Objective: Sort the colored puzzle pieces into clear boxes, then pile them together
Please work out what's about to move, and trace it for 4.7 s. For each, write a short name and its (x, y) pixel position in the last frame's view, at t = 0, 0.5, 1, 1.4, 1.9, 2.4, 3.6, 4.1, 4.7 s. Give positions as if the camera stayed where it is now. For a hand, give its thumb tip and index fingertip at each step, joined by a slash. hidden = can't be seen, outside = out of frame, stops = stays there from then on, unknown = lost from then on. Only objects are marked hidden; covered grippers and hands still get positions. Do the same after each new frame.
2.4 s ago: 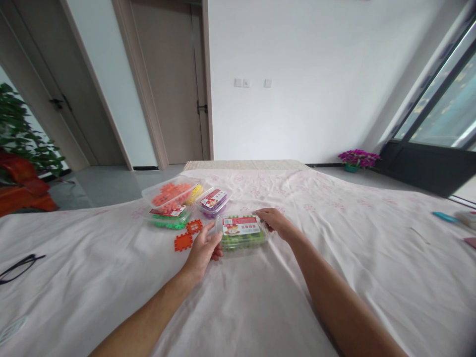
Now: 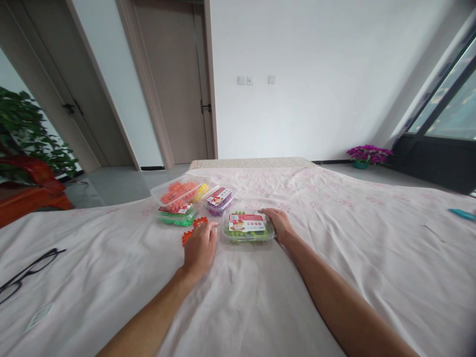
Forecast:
clear box of lime-green pieces: (248, 227) (248, 228) (246, 231) (273, 218) (319, 209) (324, 209) (310, 202) stops
clear box of purple pieces: (219, 200) (219, 200) (219, 200) (219, 200) (219, 200) (219, 200) (222, 199) (271, 185) (293, 189)
pair of orange square puzzle pieces: (193, 230) (189, 235) (171, 247) (154, 258) stops
left hand: (217, 230)/(220, 225) (217, 239)/(214, 225) (179, 256)/(180, 249) (225, 253)/(224, 236) stops
right hand: (263, 212)/(262, 214) (262, 211)/(259, 215) (259, 218)/(262, 224) (290, 210)/(293, 212) (311, 209)/(309, 210) (300, 201)/(297, 203) (235, 200)/(232, 200) (283, 181)/(278, 180) (310, 185)/(304, 187)

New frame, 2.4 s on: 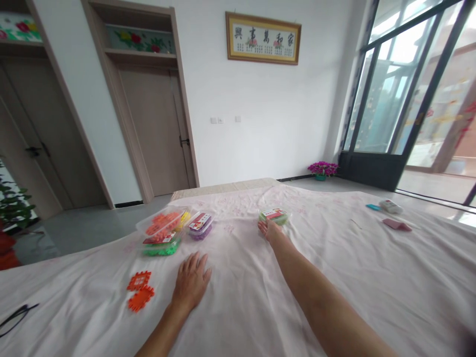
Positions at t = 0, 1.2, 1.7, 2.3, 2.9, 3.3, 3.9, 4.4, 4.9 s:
clear box of lime-green pieces: (274, 217) (263, 213) (263, 213) (263, 213) (274, 216) stops
clear box of purple pieces: (200, 225) (202, 223) (243, 205) (260, 206) stops
clear box of orange pieces: (164, 224) (164, 224) (164, 224) (164, 224) (164, 224) (179, 224) (202, 224) (249, 228) (249, 225)
left hand: (208, 269)/(206, 256) (208, 270)/(206, 255) (207, 269)/(206, 255) (207, 269)/(207, 255) (176, 245)/(170, 235) unknown
right hand: (263, 215)/(262, 217) (213, 222)/(211, 222) (251, 200)/(247, 200) (271, 201)/(267, 203) (259, 219)/(258, 211) (275, 216)/(273, 209) (282, 217)/(280, 213) stops

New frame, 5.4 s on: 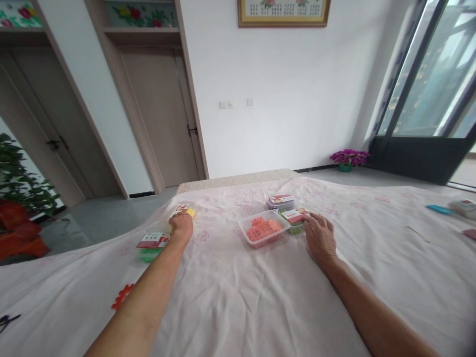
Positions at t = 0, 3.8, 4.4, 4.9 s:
clear box of lime-green pieces: (296, 219) (321, 238) (314, 233) (317, 234)
clear box of yellow pieces: (183, 211) (258, 214) stops
left hand: (187, 218)/(186, 216) (251, 219)/(243, 212) (251, 220)/(247, 211) (158, 226)/(148, 223)
right hand: (308, 223)/(303, 218) (327, 210)/(325, 214) (325, 212)/(319, 210) (341, 219)/(329, 218)

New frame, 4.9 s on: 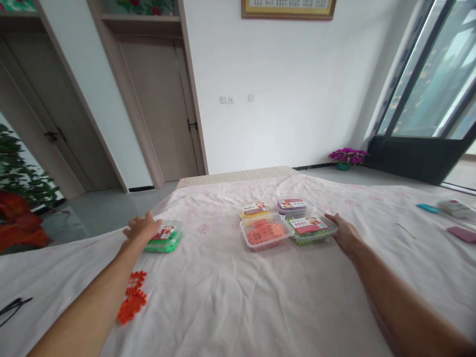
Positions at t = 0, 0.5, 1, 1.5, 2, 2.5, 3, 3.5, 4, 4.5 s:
clear box for bright green pieces: (162, 236) (197, 235) (228, 232) stops
bunch of bright green pieces: (163, 243) (197, 242) (228, 239) stops
pair of orange square puzzle pieces: (133, 297) (133, 297) (133, 297) (133, 297) (133, 297) (133, 297) (82, 323) (56, 342) stops
left hand: (160, 220)/(150, 217) (193, 219)/(191, 214) (215, 216)/(209, 213) (204, 243)/(203, 234) (176, 264)/(176, 250) (175, 269)/(177, 255) (149, 270)/(150, 259) (160, 262)/(164, 251) (164, 264)/(168, 252) (164, 264)/(168, 253)
right hand: (334, 215)/(324, 214) (337, 217)/(325, 216) (335, 215)/(323, 215) (356, 222)/(345, 218) unknown

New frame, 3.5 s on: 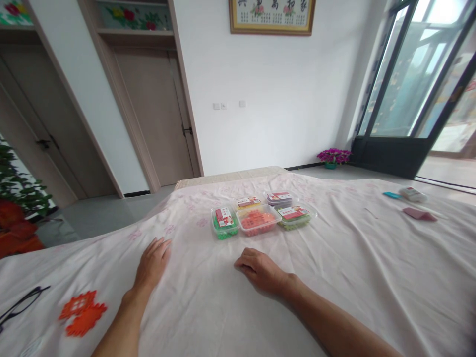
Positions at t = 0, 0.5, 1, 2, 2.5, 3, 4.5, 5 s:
clear box for bright green pieces: (225, 222) (225, 222) (225, 222) (225, 222) (225, 222) (225, 222) (193, 241) (193, 242)
bunch of bright green pieces: (225, 228) (225, 228) (225, 228) (225, 228) (225, 228) (225, 228) (190, 249) (193, 251)
left hand: (166, 249)/(168, 241) (169, 251)/(172, 242) (169, 251)/(172, 243) (169, 251)/(172, 243) (169, 251)/(172, 243) (169, 252)/(172, 244) (178, 242)/(175, 233) (186, 249)/(176, 225)
right hand: (242, 267)/(236, 270) (241, 267)/(235, 270) (241, 267)/(235, 270) (241, 267)/(235, 270) (241, 267)/(235, 270) (231, 269)/(224, 265) (199, 253)/(192, 246) (208, 247)/(200, 247)

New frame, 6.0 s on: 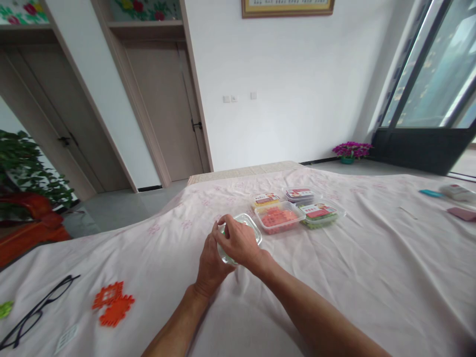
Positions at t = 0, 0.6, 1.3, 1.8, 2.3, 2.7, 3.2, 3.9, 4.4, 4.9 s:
clear box of orange pieces: (279, 217) (279, 217) (279, 217) (279, 217) (279, 217) (279, 217) (284, 216) (266, 219) (252, 220) (224, 231)
clear box for bright green pieces: (238, 242) (234, 245) (203, 229) (204, 237) (195, 233) (201, 236) (190, 237) (170, 237) stops
clear plastic lid: (242, 234) (241, 234) (240, 215) (239, 221) (239, 219) (220, 230) (265, 212) (266, 214) (251, 215) (226, 221)
bunch of bright green pieces: (223, 246) (225, 248) (211, 233) (230, 246) stops
left hand: (237, 256)/(219, 227) (235, 256)/(213, 224) (206, 245)/(212, 224) (204, 244)/(222, 238) (207, 243)/(181, 223) (208, 247)/(185, 226) (191, 242)/(173, 232) (167, 251)/(143, 239) (199, 246)/(188, 225) (228, 245)/(216, 225)
right hand: (217, 231)/(220, 225) (229, 226)/(225, 214) (252, 215)/(247, 206) (249, 220)/(244, 211) (253, 212)/(250, 204) (241, 217)/(237, 216) (251, 216)/(248, 208) (240, 227)/(239, 218) (234, 229)/(229, 217) (222, 247)/(214, 232)

